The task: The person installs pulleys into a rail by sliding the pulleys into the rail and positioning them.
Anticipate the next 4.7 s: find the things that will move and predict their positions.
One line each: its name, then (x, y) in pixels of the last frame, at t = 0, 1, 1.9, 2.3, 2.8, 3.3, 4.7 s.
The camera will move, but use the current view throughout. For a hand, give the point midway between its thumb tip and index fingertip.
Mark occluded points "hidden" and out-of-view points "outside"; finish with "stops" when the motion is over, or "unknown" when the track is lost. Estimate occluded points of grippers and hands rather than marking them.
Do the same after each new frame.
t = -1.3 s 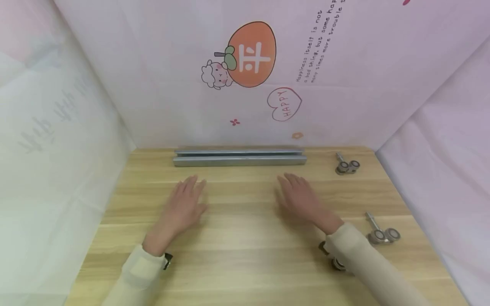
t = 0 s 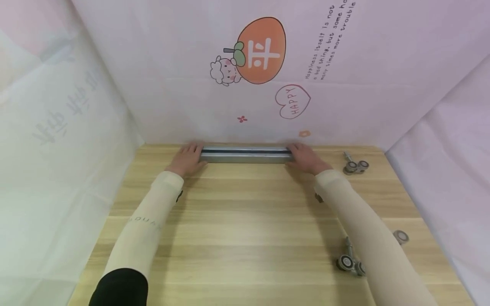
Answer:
silver metal channel rail: (247, 155) (247, 155) (246, 165) (242, 174) (239, 191) (234, 203) (235, 208)
left hand: (209, 154) (207, 154) (203, 163) (200, 174) (195, 191) (189, 202) (186, 208)
right hand: (292, 155) (293, 156) (294, 166) (296, 177) (295, 194) (291, 204) (294, 203)

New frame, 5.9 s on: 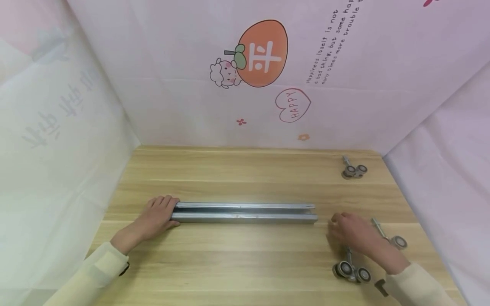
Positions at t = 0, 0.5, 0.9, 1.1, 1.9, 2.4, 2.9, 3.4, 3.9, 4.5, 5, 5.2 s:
metal roller pulley with bolt: (351, 269) (351, 269) (351, 269) (351, 269) (351, 269) (350, 264) (347, 249) (344, 240) (340, 228) stops
right hand: (335, 227) (337, 237) (343, 243) (344, 245) (347, 248) (348, 240) (349, 227) (349, 222) (348, 221) (345, 219) (343, 224) (343, 225)

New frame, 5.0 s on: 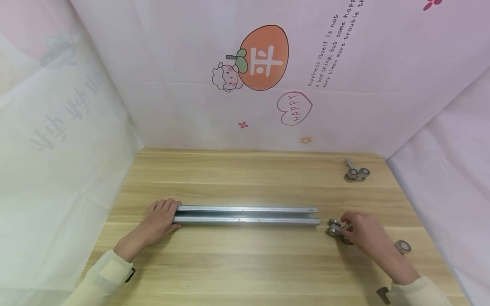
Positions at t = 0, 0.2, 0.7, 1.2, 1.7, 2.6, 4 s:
metal roller pulley with bolt: (341, 230) (341, 230) (341, 231) (341, 230) (341, 230) (333, 221) (325, 217)
right hand: (345, 227) (345, 228) (345, 228) (347, 229) (350, 229) (342, 219) (331, 216)

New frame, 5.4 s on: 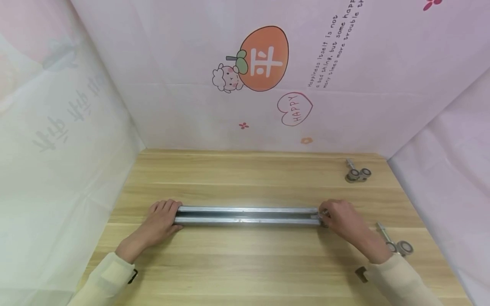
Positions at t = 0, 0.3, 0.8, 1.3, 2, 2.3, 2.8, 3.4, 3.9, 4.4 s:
metal roller pulley with bolt: (322, 216) (320, 216) (314, 215) (312, 216) (305, 216) (302, 216) (292, 215) (284, 215) (281, 215) (275, 215)
right hand: (325, 215) (324, 214) (317, 214) (315, 214) (308, 215) (305, 215) (295, 215) (287, 215) (284, 215) (279, 215)

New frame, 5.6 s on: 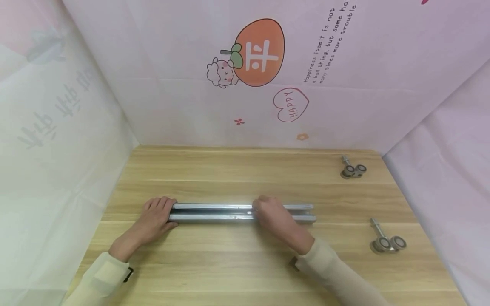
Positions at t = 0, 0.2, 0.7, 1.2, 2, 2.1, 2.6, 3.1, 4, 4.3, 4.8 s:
metal roller pulley with bolt: (256, 212) (252, 212) (246, 212) (238, 212) (233, 212) stops
right hand: (262, 211) (259, 212) (252, 212) (245, 211) (239, 211) (237, 211) (243, 207) (279, 206) (294, 214) stops

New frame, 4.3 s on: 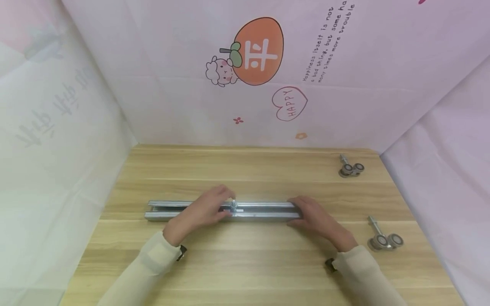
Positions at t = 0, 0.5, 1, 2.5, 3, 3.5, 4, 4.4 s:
metal roller pulley with bolt: (234, 207) (234, 207) (233, 208) (210, 208) (203, 208) (195, 208) (188, 209) (184, 208)
left hand: (238, 206) (243, 208) (238, 209) (213, 210) (208, 209) (200, 210) (192, 210) (189, 210)

